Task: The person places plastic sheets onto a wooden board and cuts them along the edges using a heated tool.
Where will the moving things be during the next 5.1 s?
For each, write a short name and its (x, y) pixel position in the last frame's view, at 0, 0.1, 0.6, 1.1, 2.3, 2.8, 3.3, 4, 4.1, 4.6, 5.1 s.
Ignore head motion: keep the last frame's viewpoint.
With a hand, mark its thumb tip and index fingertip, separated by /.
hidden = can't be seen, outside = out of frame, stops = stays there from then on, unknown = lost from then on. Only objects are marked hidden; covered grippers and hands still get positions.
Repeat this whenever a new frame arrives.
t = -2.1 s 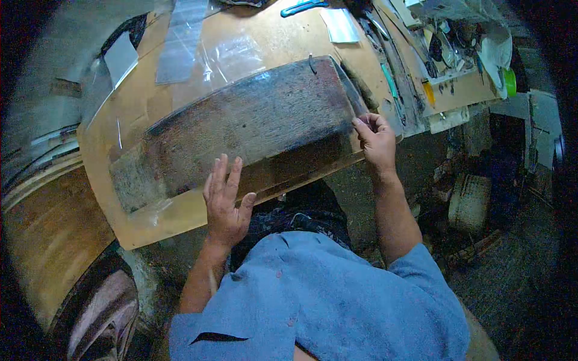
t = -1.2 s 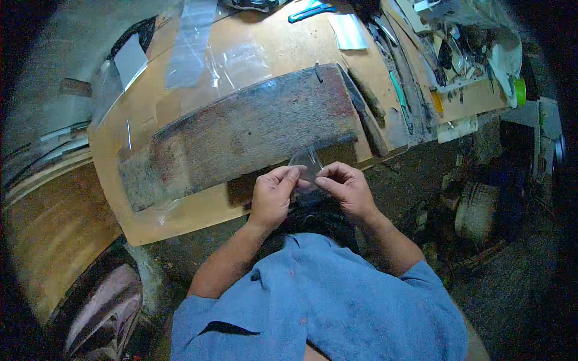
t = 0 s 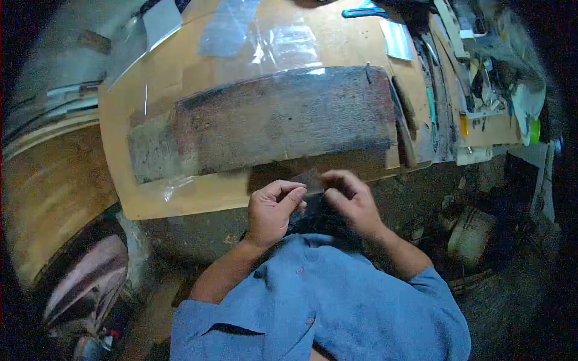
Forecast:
thin dark stick with glowing tip: (368, 73) (368, 73) (368, 73) (368, 73) (368, 73) (369, 73) (371, 73) (291, 155) (292, 155) (308, 148) (369, 73)
small clear plastic piece: (307, 183) (299, 186) (285, 174) (292, 168) stops
left hand: (302, 189)/(303, 187) (296, 192)/(298, 190) (268, 182)/(266, 176) (300, 200)/(290, 172) (309, 196)/(293, 159) unknown
right hand: (326, 193)/(325, 179) (311, 203)/(307, 197) (301, 183)/(300, 185) (302, 174)/(301, 177) (339, 164)/(339, 169) (371, 83)/(377, 80) (376, 74)/(383, 76) (309, 163)/(303, 153) (308, 163)/(303, 153) (324, 156)/(319, 146) (378, 74)/(379, 73)

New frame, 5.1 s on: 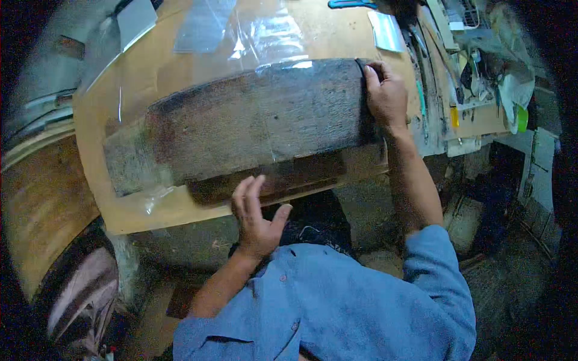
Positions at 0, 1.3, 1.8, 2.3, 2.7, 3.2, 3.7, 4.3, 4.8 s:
small clear plastic piece: hidden hidden hidden hidden hidden hidden (380, 143) (373, 150) (304, 185)
large clear plastic sheet: (269, 119) (229, 304) (172, 86) (244, 113) (252, 112) (273, 114) stops
left hand: (292, 206)/(269, 177) outside (101, 141)/(88, 126) (236, 158)/(224, 122) (230, 147)/(226, 111) (234, 158)/(224, 121) unknown
right hand: (369, 66)/(370, 65) (286, 263)/(241, 244) (260, 88)/(269, 96) (295, 86)/(319, 59) (296, 150)/(301, 114) (321, 145)/(334, 110) (379, 137)/(388, 134) (385, 156)/(388, 147) (323, 210)/(325, 199)

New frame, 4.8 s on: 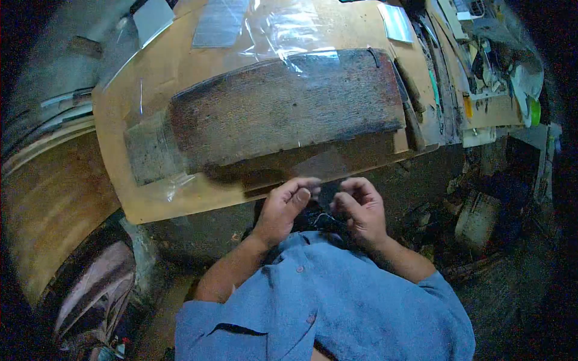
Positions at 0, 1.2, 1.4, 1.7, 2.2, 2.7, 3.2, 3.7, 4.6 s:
thin dark stick with glowing tip: (374, 58) (374, 58) (374, 58) (374, 58) (374, 58) (374, 56) (312, 137) (304, 139) (372, 67)
small clear plastic piece: (322, 169) (302, 156) stops
left hand: (313, 190)/(317, 182) (317, 182)/(302, 148) (319, 182)/(305, 146) (319, 182)/(306, 146) (319, 182)/(306, 146) (317, 182)/(305, 145) (313, 183)/(305, 146) (310, 185)/(303, 145) (297, 171)/(274, 158)
right hand: (341, 194)/(343, 184) (316, 170)/(315, 172) (320, 167)/(320, 168) (332, 167)/(334, 166) (382, 95)/(388, 88) (381, 61)/(386, 60) (330, 144)/(326, 133) (320, 144)/(318, 134) (385, 82)/(388, 76)

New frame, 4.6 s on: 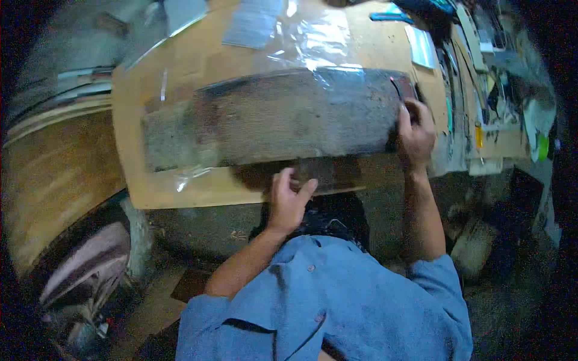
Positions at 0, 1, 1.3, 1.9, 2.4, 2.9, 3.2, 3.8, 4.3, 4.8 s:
small clear plastic piece: hidden (157, 204) (151, 217) hidden hidden hidden hidden hidden hidden hidden
small clear plastic piece: (312, 170) (192, 207) (172, 214) (169, 238) (179, 218) (169, 219) (182, 209) (188, 203) stops
large clear plastic sheet: (307, 116) (206, 152) (178, 160) (168, 168) (170, 136) (154, 144) (165, 132) (171, 130) stops
left hand: (311, 179)/(290, 164) (145, 203)/(149, 201) (141, 224)/(145, 217) (151, 247)/(151, 246) (157, 217)/(148, 211) (129, 185)/(136, 169) (141, 168)/(138, 166) (163, 168)/(147, 157) (167, 196)/(155, 183) (177, 200)/(166, 185)
right hand: (405, 106)/(409, 100) (306, 163)/(308, 156) (226, 196)/(232, 206) (153, 149)/(158, 145) (171, 129)/(176, 123) (147, 148)/(147, 146) (185, 121)/(192, 116) (260, 67)/(268, 55) (328, 43)/(347, 46) (326, 39)/(345, 41)

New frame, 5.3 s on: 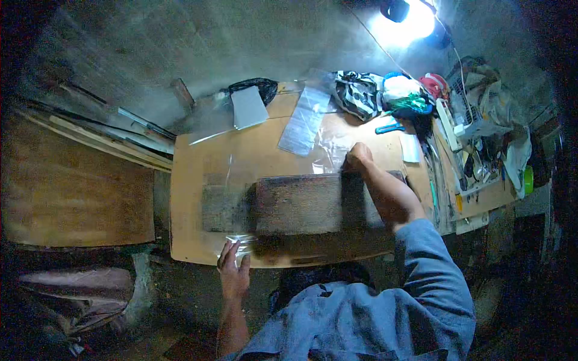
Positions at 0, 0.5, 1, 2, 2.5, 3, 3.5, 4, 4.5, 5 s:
large clear plastic sheet: (332, 153) (316, 177) (325, 204) (337, 205) stops
left hand: (248, 255)/(237, 243) (277, 234)/(274, 220) (291, 210)/(292, 206) (314, 237)/(305, 214) (325, 251)/(319, 224) (324, 253)/(318, 227) stops
right hand: (350, 152)/(354, 154) (345, 135)/(342, 134) (361, 206)/(369, 190) (367, 230)/(368, 214) (365, 232)/(368, 216) (390, 230)/(396, 216) (422, 195)/(423, 192) (398, 182)/(402, 181) (394, 175)/(399, 177) (412, 152)/(420, 154)

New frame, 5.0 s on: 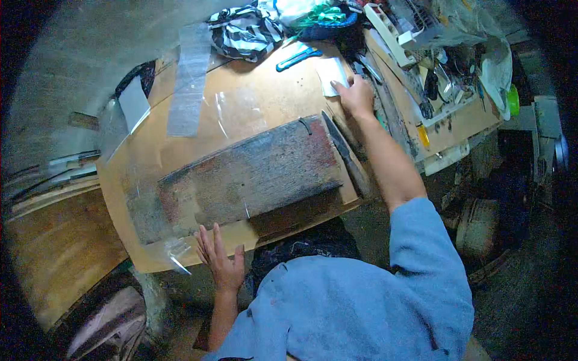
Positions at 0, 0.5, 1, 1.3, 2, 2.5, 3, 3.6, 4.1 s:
small clear plastic piece: (332, 76) (334, 76) (352, 66) (299, 198) (281, 221) (273, 225) (278, 246) (267, 250) (258, 247)
small clear plastic piece: (332, 76) (334, 76) (352, 66) (300, 197) (287, 216) (284, 216) (307, 192) (280, 170) (280, 170)
left hand: (241, 245)/(215, 225) (244, 246)/(216, 226) (246, 243)/(220, 222) (275, 231)/(273, 211) (280, 226)/(281, 231) (273, 228)/(273, 231) (257, 227)/(263, 226) (260, 242)/(264, 239) (253, 245)/(256, 247)
right hand: (336, 82)/(351, 80) (342, 79)/(353, 75) (354, 80)/(355, 80) (314, 200)/(313, 199) (294, 234)/(294, 232) (292, 234)/(293, 232) (317, 190)/(321, 189) (277, 246)/(277, 234) (263, 256)/(263, 247)

